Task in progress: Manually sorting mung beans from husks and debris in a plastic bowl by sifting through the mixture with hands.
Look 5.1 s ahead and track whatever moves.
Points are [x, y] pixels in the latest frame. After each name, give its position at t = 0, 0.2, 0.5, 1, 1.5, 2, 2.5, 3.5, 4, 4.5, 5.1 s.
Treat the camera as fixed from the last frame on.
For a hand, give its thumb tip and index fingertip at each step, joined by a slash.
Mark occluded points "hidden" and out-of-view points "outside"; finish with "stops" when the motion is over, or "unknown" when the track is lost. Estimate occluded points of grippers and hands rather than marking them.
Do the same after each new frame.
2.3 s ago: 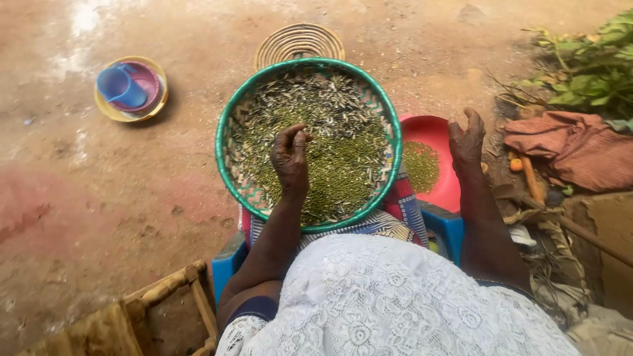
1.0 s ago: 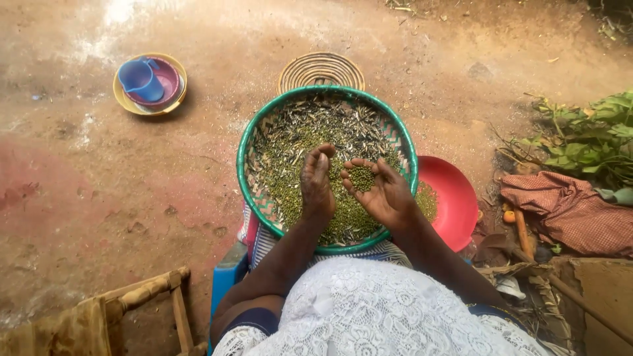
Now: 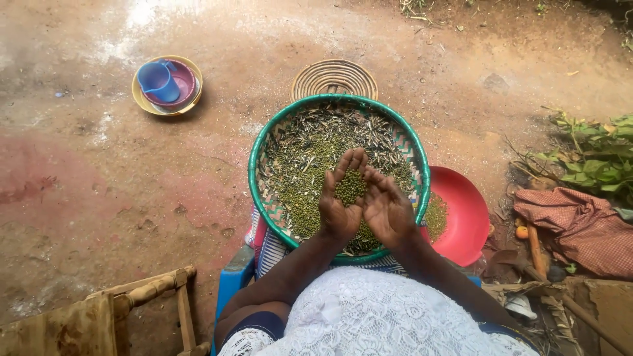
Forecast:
handful of green mung beans: [350, 187] [353, 189] [368, 198] [384, 180] [364, 191] [362, 191] [362, 190] [357, 188] [356, 188] [354, 188] [355, 196]
left hand: [322, 172]/[348, 150] [322, 181]/[345, 149] [333, 198]/[370, 161] [333, 172]/[363, 155] [340, 173]/[370, 155] [343, 172]/[371, 153] [343, 170]/[371, 153] [334, 168]/[366, 150] [334, 170]/[362, 147] [334, 171]/[362, 148] [340, 173]/[371, 152]
right hand: [392, 178]/[372, 168] [386, 178]/[366, 164] [383, 180]/[363, 170] [431, 178]/[391, 152] [425, 196]/[386, 158] [378, 186]/[376, 177] [385, 178]/[384, 176] [377, 192]/[379, 192] [391, 192]/[391, 178] [359, 212]/[344, 191] [371, 189]/[368, 183]

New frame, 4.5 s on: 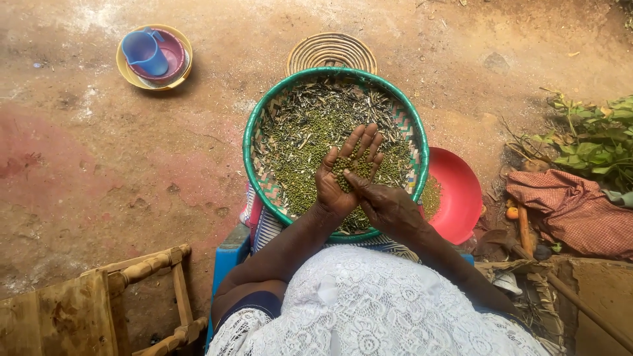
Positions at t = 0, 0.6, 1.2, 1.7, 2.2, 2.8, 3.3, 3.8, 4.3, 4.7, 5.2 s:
left hand: [333, 148]/[362, 125] [339, 151]/[371, 130] [342, 152]/[379, 134] [340, 148]/[375, 131] [340, 151]/[376, 134] [342, 151]/[377, 135] [338, 146]/[370, 129] [338, 147]/[371, 130] [338, 146]/[372, 128] [332, 144]/[362, 125] [330, 159]/[359, 128]
right hand: [358, 191]/[343, 169] [371, 167]/[367, 161] [359, 164]/[354, 164] [403, 153]/[401, 151] [369, 166]/[361, 159] [372, 167]/[370, 165] [399, 171]/[388, 164] [376, 174]/[374, 170] [401, 162]/[394, 159] [397, 140]/[394, 120] [387, 161]/[364, 146]

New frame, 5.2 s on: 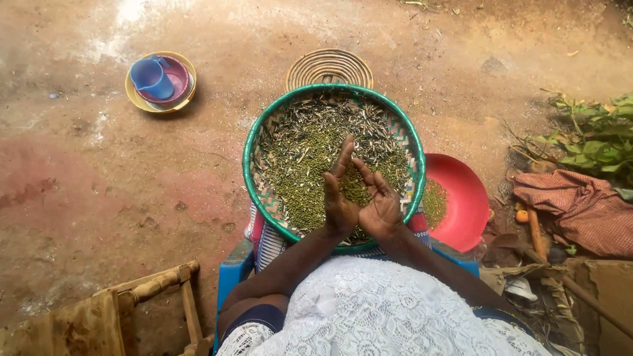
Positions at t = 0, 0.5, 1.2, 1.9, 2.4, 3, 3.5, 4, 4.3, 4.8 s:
handful of green mung beans: [354, 186] [366, 187] [385, 182] [380, 184] [385, 184] [386, 183] [383, 188] [380, 181] [387, 184] [378, 187]
left hand: [323, 174]/[350, 142] [312, 170]/[330, 132] [387, 192]/[385, 192] [380, 185]/[376, 185] [388, 192]/[386, 192] [388, 196]/[384, 191] [382, 186]/[378, 185] [386, 194]/[382, 191] [390, 198]/[387, 194] [381, 187]/[380, 184]
right hand: [381, 172]/[358, 158] [385, 171]/[360, 157] [400, 157]/[377, 154] [405, 164]/[369, 154] [404, 159]/[368, 149] [405, 158]/[369, 146] [403, 162]/[368, 151] [405, 163]/[361, 151] [409, 160]/[363, 149] [406, 168]/[373, 160]

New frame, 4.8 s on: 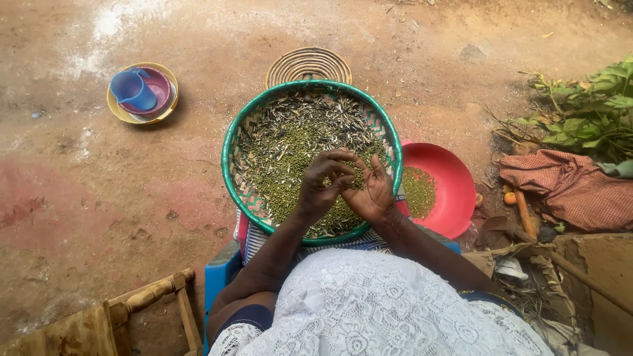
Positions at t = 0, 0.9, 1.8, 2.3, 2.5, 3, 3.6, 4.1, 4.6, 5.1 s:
handful of green mung beans: [354, 177] [355, 164] [333, 178] [339, 183] [348, 185] [439, 170] hidden hidden hidden hidden
handful of green mung beans: hidden hidden hidden hidden hidden hidden hidden hidden [328, 190] [341, 163]
left hand: [356, 176]/[354, 174] [314, 160]/[336, 141] [308, 157]/[335, 137] [313, 171]/[338, 140] [314, 178]/[346, 142] [296, 157]/[316, 142] [274, 151]/[286, 139] [278, 149]/[291, 139] [281, 150]/[294, 140] [291, 154]/[304, 142]
right hand: [380, 156]/[347, 151] [402, 153]/[359, 131] [388, 175]/[373, 132] [358, 166]/[339, 157] [357, 165]/[339, 161] [453, 155]/[439, 150] [346, 187]/[339, 185] [318, 216]/[317, 205] [324, 173]/[320, 182] [366, 143]/[339, 139]

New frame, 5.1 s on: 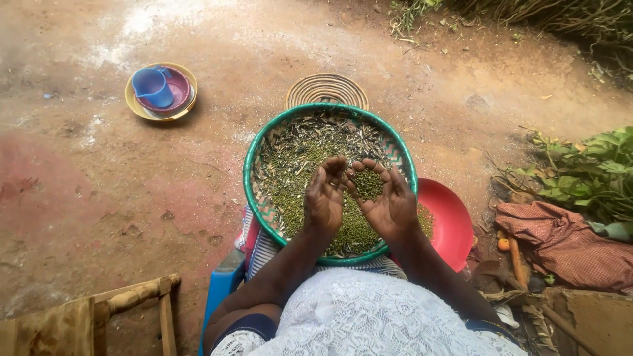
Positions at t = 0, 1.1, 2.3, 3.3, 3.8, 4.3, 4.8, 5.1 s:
handful of green mung beans: [367, 184] [336, 184] [354, 187] [352, 197] [348, 192] stops
left hand: [320, 168]/[333, 159] [309, 173]/[330, 150] [330, 176]/[353, 160] [337, 175]/[363, 165] [324, 171]/[357, 155] [331, 173]/[366, 161] stops
right hand: [395, 168]/[368, 161] [372, 179]/[354, 166] [406, 190]/[384, 150] [356, 175]/[359, 175] [363, 193]/[361, 187] [351, 193]/[350, 194] [361, 190]/[358, 188] [354, 194]/[352, 196]

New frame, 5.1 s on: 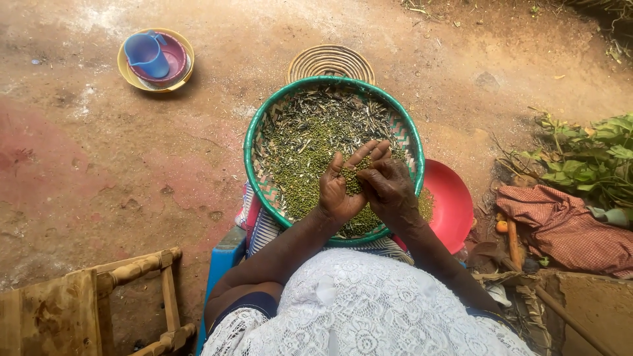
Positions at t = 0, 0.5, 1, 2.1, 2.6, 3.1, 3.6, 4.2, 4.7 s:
handful of green mung beans: [353, 177] [356, 177] [356, 174] [350, 172] [348, 173] [345, 174] [341, 172] [364, 180] [373, 177]
left hand: [335, 152]/[374, 140] [334, 151]/[373, 138] [337, 152]/[374, 141] [327, 147]/[360, 129] [327, 148]/[360, 130] [326, 147]/[358, 130] [321, 147]/[350, 129] [335, 176]/[367, 136] [325, 143]/[338, 128]
right hand: [361, 176]/[360, 178] [381, 180]/[367, 170] [353, 181]/[348, 177] [354, 201]/[345, 181] [355, 192]/[347, 178] [381, 180]/[373, 183] [380, 150]/[383, 133] [382, 164]/[359, 149] [394, 162]/[371, 147]

